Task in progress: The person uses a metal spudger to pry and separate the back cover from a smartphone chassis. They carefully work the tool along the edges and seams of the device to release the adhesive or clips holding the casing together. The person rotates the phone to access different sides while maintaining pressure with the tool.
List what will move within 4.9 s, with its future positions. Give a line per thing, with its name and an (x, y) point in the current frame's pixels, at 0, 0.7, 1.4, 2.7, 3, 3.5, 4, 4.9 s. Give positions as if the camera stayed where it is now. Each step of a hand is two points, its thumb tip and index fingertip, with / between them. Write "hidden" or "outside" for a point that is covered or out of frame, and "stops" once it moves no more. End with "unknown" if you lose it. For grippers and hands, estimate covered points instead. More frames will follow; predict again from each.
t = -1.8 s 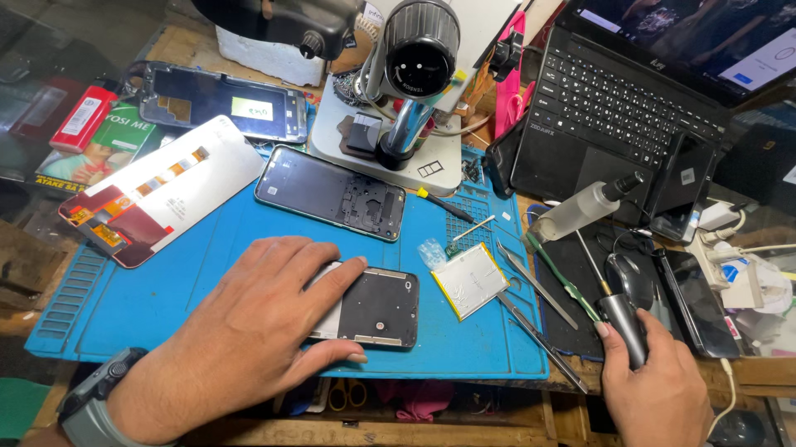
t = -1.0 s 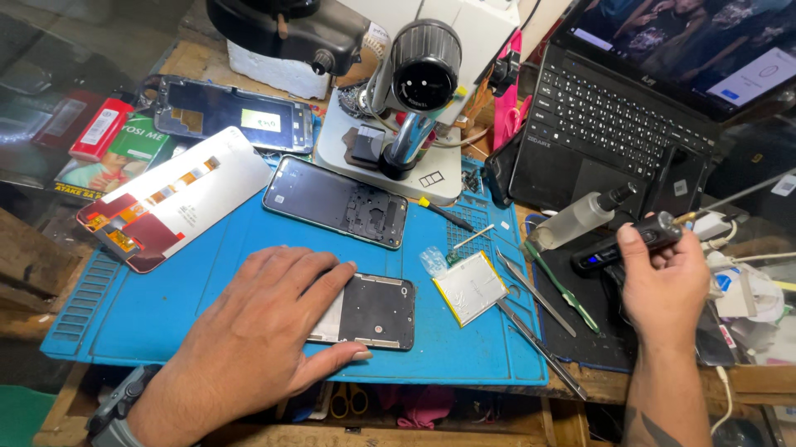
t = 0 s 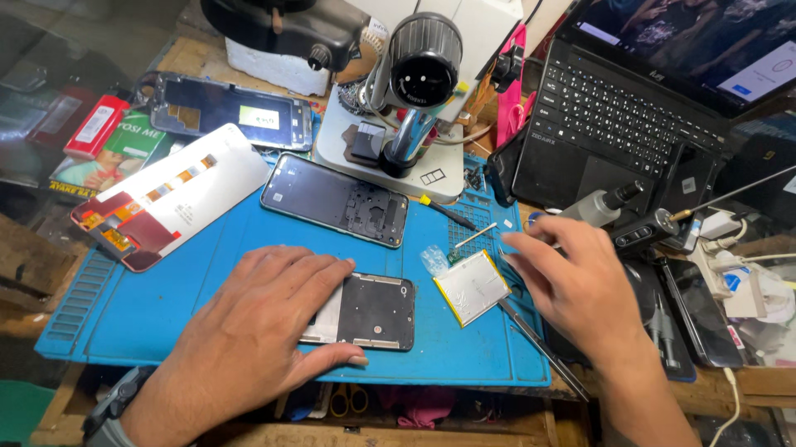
smartphone chassis with black and silver plate: (351, 309) (347, 321) (357, 386) (359, 369) stops
cotton swab: (474, 232) (502, 256) (455, 357) (476, 340) (458, 340) (443, 339) (440, 337) (429, 340)
left hand: (359, 357)/(345, 262) (355, 372)/(348, 276) (369, 432)/(338, 345) (377, 400)/(340, 332) (377, 407)/(341, 326) (380, 413)/(342, 326) stops
right hand: (520, 266)/(517, 244) (504, 271)/(513, 242) (459, 367)/(485, 334) (482, 347)/(517, 326) (460, 350)/(481, 326) (447, 346)/(464, 319) (442, 344)/(459, 316) (433, 344)/(446, 323)

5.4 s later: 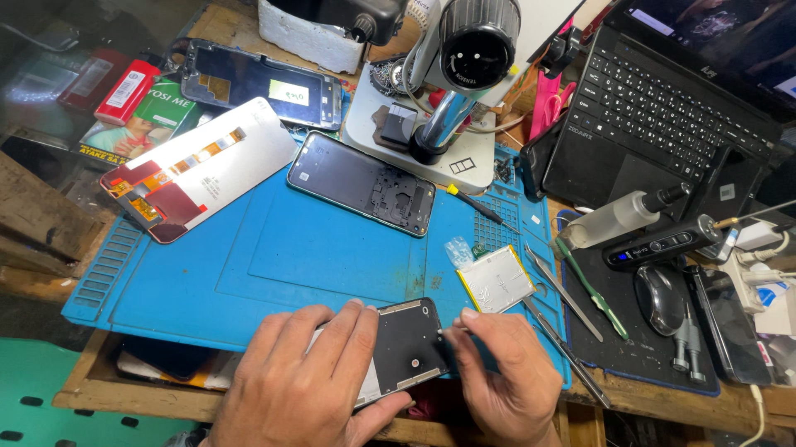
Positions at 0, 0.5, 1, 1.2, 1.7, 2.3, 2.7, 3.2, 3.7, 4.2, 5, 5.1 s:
smartphone chassis with black and silver plate: (381, 354) (381, 352) (392, 356) (393, 325) (391, 291) (394, 302) (395, 313) (396, 315) (396, 315) (394, 317) stops
cotton swab: (453, 329) (513, 333) (531, 325) (539, 313) (573, 263) (512, 252) (483, 245) stops
curved metal tweezers: (565, 296) (565, 296) (565, 296) (565, 296) (565, 296) (565, 296) (565, 296) (543, 265) (528, 316) (482, 324) (478, 332) (478, 332)
left hand: (398, 401)/(365, 312) (396, 390)/(367, 314) (411, 418)/(373, 302) (363, 295)/(425, 322) (380, 292)/(412, 257) (397, 350)/(411, 260) (399, 350)/(412, 264) (402, 355)/(413, 269) (405, 358)/(409, 273) (403, 362)/(406, 281) (401, 363)/(408, 288) (401, 365)/(408, 289)
right hand: (453, 331)/(470, 311) (521, 329)/(550, 310) (527, 322)/(544, 285) (533, 312)/(544, 277) (574, 276)/(588, 254) (510, 281)/(520, 252) (579, 285)/(587, 263) (544, 279)/(550, 259) (527, 330)/(535, 311) (496, 341)/(499, 313) (495, 346)/(496, 323) (495, 347)/(496, 324)

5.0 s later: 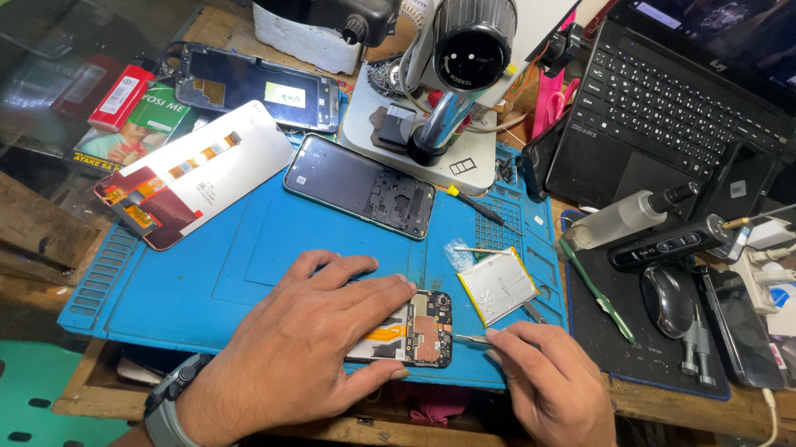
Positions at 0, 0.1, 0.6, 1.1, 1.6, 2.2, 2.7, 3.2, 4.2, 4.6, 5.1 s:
smartphone chassis with black and silver plate: (392, 330) (391, 331) (390, 333) (390, 333) (391, 332) (392, 336) (425, 352) (414, 354) stops
curved metal tweezers: (479, 339) (478, 339) (475, 341) (474, 342) (475, 342) (476, 345) (477, 347) (490, 357) (476, 405) (478, 400) (482, 398)
left hand: (399, 372)/(405, 296) (399, 374)/(405, 297) (400, 375)/(406, 296) (400, 373)/(405, 295) (399, 375)/(404, 294) (403, 376)/(404, 294) (438, 351)/(428, 325) (431, 344)/(429, 327) (432, 335)/(439, 328) (438, 339)/(438, 331) (441, 348)/(436, 328)
right hand: (496, 353)/(497, 329) (497, 354)/(497, 331) (495, 354)/(494, 331) (496, 354)/(491, 334) (496, 354)/(492, 336) (487, 355)/(493, 333) (486, 352)/(490, 330) (482, 355)/(496, 330) (439, 404)/(457, 347) stops

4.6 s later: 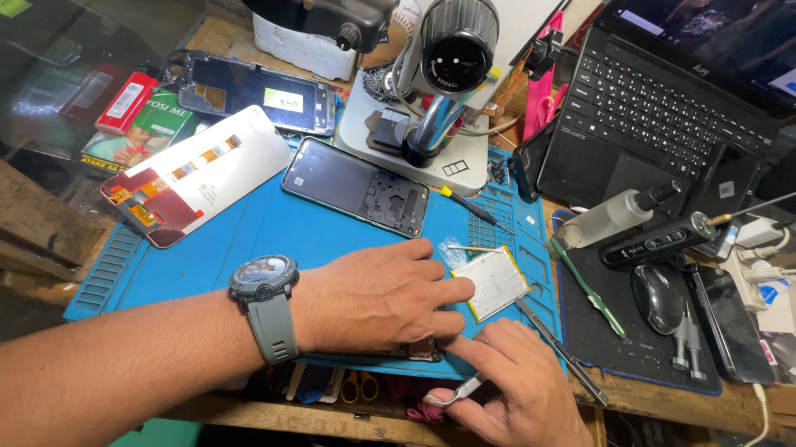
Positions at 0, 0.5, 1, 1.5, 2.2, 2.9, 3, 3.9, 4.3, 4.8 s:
smartphone chassis with black and silver plate: (404, 351) (406, 349) (364, 321) (365, 323) (387, 271) (335, 338) (349, 338) (704, 237) (659, 272) (487, 304)
curved metal tweezers: (466, 387) (468, 385) (471, 387) (471, 373) (582, 301) (607, 330) stops
long metal spudger: (562, 351) (562, 351) (562, 351) (562, 351) (562, 351) (597, 337) (547, 351) outside (778, 263) (508, 264)
silver phone battery with yellow edges: (493, 283) (493, 283) (493, 283) (493, 283) (493, 283) (493, 283) (493, 283) (510, 286) (506, 262) (462, 211)
left hand: (431, 335)/(431, 327) (434, 343)/(429, 324) (391, 220)/(398, 213) (375, 254)/(380, 202) (392, 333)/(404, 166) (369, 364)/(258, 307) (392, 380)/(283, 353) (496, 329)/(484, 274) (482, 282)/(472, 274) (398, 259)/(387, 204)
right hand: (433, 399)/(451, 345) (434, 400)/(450, 344) (437, 398)/(450, 337) (440, 400)/(461, 335) (593, 317)/(604, 291) (555, 344)/(560, 323) (506, 358)/(488, 335) (771, 223)/(738, 246) (716, 256)/(705, 261) (494, 272)/(482, 259)

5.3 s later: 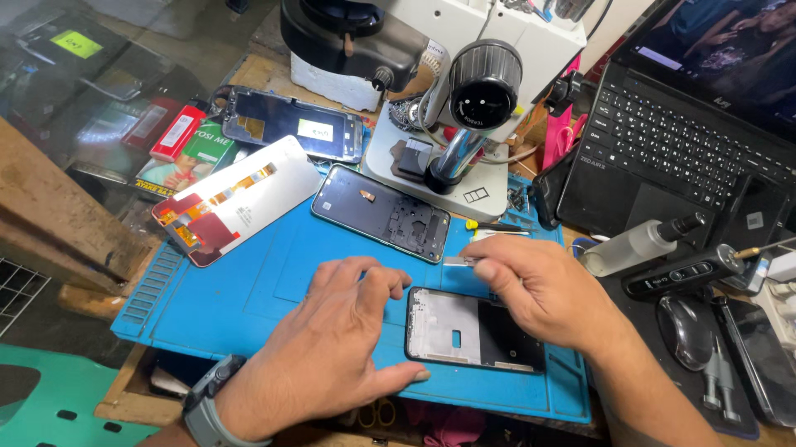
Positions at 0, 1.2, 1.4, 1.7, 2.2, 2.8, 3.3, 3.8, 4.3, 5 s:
smartphone chassis with black and silver plate: (474, 330) (422, 324) (419, 326) (418, 326) (418, 331) (427, 325) (416, 329) stops
long metal spudger: (465, 262) (531, 307) (530, 307) (529, 307) (526, 308) (524, 307) (522, 307) (524, 298) (530, 303) (526, 298)
left hand: (419, 376)/(401, 284) (408, 361)/(389, 281) (408, 367)/(388, 284) (409, 370)/(387, 284) (409, 371)/(387, 287) (406, 366)/(391, 281) (406, 368)/(381, 294) (410, 367)/(387, 306) stops
right hand: (474, 275)/(467, 262) (424, 299)/(430, 294) (421, 300)/(428, 297) (418, 300)/(427, 298) (421, 305)/(428, 301) (430, 294)/(432, 281) (419, 302)/(425, 298) (421, 311)/(423, 295) (424, 303)/(428, 295) (424, 313)/(428, 300)

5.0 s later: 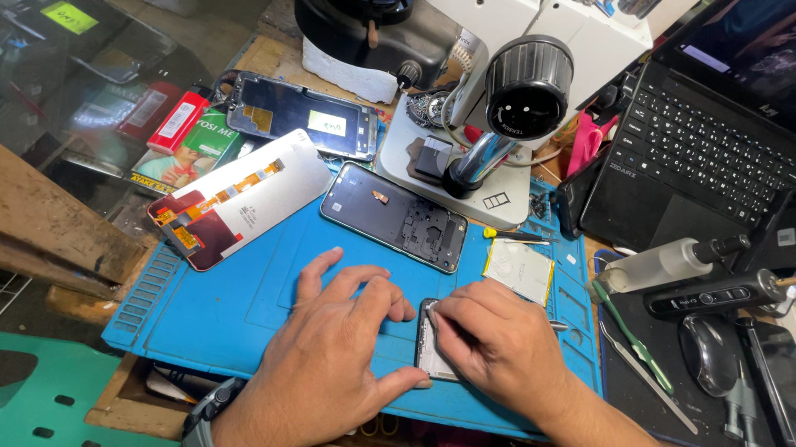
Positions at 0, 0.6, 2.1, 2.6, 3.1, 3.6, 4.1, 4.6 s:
left hand: (424, 387)/(401, 314) (423, 384)/(408, 300) (423, 386)/(412, 301) (422, 386)/(409, 289) (421, 386)/(406, 294) stops
right hand: (437, 325)/(442, 312) (433, 324)/(438, 311) (436, 332)/(440, 319) (458, 327)/(457, 306) (433, 320)/(436, 305) (432, 336)/(434, 315) (435, 320)/(438, 305) (433, 323)/(433, 306)

